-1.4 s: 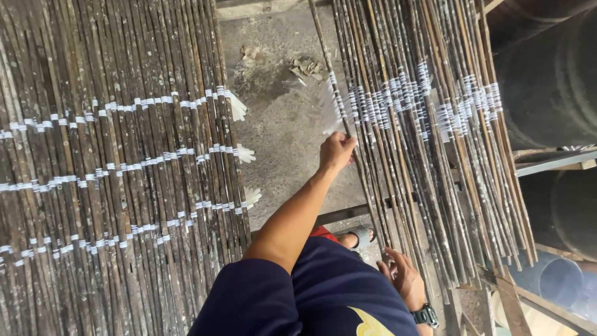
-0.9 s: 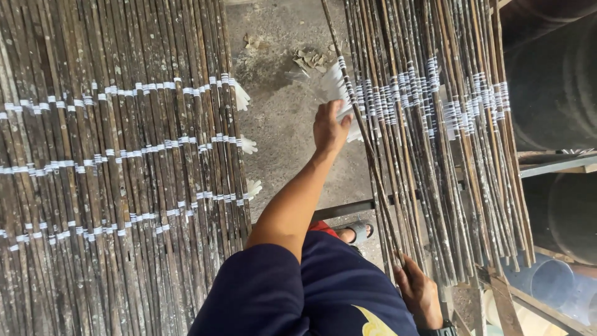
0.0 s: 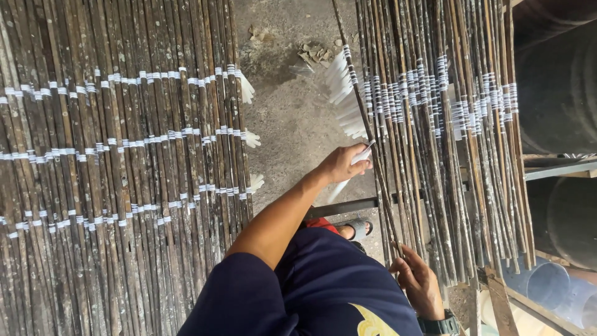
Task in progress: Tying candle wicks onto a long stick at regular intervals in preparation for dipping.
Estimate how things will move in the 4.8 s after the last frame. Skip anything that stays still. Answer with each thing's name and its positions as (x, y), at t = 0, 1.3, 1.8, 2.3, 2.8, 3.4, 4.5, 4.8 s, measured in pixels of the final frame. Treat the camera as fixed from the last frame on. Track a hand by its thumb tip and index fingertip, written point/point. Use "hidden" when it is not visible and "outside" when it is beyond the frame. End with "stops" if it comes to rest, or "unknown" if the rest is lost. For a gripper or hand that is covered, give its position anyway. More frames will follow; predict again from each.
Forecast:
left hand: (368, 162)/(366, 160) (359, 156)/(360, 156) (353, 133)/(356, 130) (347, 89)/(341, 85) (353, 111)/(347, 108) (360, 153)/(353, 158) (358, 176)/(366, 170) (356, 176)/(364, 170)
right hand: (398, 260)/(399, 243) (390, 245)/(392, 230) (395, 249)/(391, 233) (396, 256)/(392, 240) (394, 255)/(388, 240) (394, 252)/(391, 238) stops

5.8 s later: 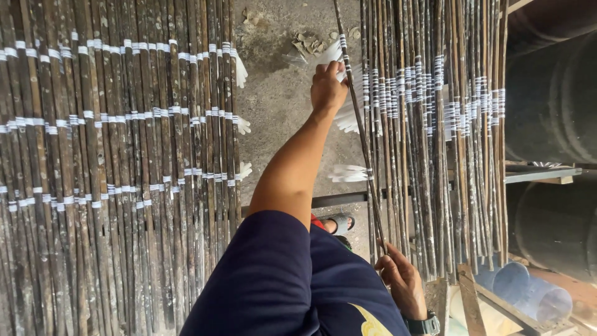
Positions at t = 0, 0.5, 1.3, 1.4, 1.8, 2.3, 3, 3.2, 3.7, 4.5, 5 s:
left hand: (346, 79)/(340, 71) (348, 96)/(343, 94) (347, 88)/(340, 69) (345, 84)/(341, 70) (343, 93)/(338, 86) (340, 124)/(348, 119) (346, 135)/(349, 138) (347, 134)/(353, 138) (331, 82)/(331, 91) (348, 51)/(335, 49) (331, 59)/(331, 54)

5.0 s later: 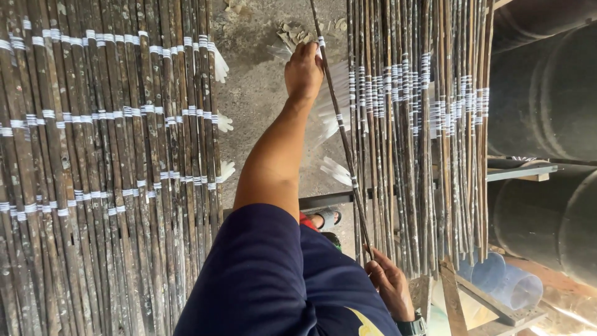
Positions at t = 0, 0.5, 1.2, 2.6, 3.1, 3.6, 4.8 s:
left hand: (316, 55)/(316, 50) (317, 71)/(315, 68) (320, 102)/(324, 106) (322, 132)/(324, 120) (327, 140)/(326, 125) (326, 130)/(326, 125) (316, 134)/(322, 131)

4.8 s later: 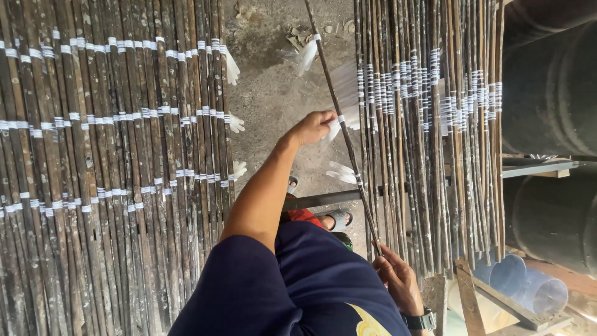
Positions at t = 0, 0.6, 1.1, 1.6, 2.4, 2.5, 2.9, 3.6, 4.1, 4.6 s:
long wooden stick with hanging white candles: (340, 114) (337, 112) (340, 114) (336, 114) (336, 152) (332, 152) (329, 166) (328, 163) (270, 124) (260, 134)
left hand: (325, 129)/(331, 126) (332, 109)/(341, 106) (333, 129)/(335, 114) (323, 133)/(326, 124) (343, 230)/(335, 226) (347, 260)/(340, 253) (340, 242)/(344, 221) (350, 255)/(340, 256) (285, 246)/(286, 247) (277, 280)/(268, 256)
right hand: (380, 259)/(379, 242) (378, 258)/(376, 242) (382, 261)/(381, 244) (380, 261)/(380, 245) (373, 294)/(367, 267) (365, 292)/(359, 270) (359, 317)/(354, 292) outside/(354, 310) (349, 322)/(341, 315) (342, 321)/(339, 317)

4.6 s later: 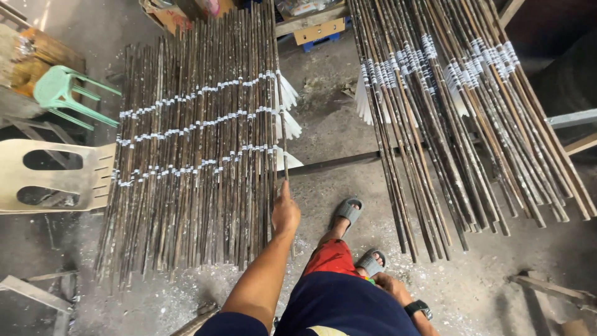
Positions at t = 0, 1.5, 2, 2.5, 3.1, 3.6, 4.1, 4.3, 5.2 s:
long wooden stick with hanging white candles: (369, 95) (369, 95) (368, 101) (361, 88) (360, 90) (358, 88) (357, 86) (356, 85) (353, 89)
left hand: (290, 203)/(282, 180) (312, 114)/(311, 112) (360, 90)/(358, 100) (345, 82)/(349, 91) (351, 90)/(348, 91) (336, 71)/(338, 71) (339, 68)/(335, 64) (336, 68)/(333, 65) (341, 80)/(341, 82)
right hand: (371, 284)/(370, 283) (437, 217)/(434, 211) (379, 182)/(385, 177) (395, 165)/(398, 158) (385, 157)/(391, 155) (382, 153)/(386, 153) (380, 149)/(386, 150) stops

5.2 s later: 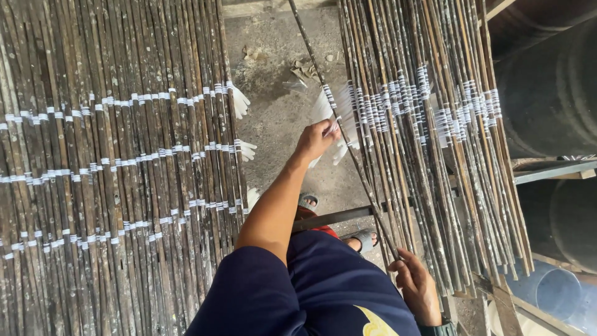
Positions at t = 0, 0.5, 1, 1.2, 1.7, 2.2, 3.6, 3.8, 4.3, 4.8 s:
left hand: (337, 133)/(336, 133) (343, 154)/(343, 152) (331, 120)/(332, 121) (329, 116)/(325, 110) (334, 131)/(334, 130) (334, 153)/(337, 149) (345, 192)/(354, 189) (336, 150)/(339, 151) (324, 112)/(317, 102) (327, 113)/(321, 103)

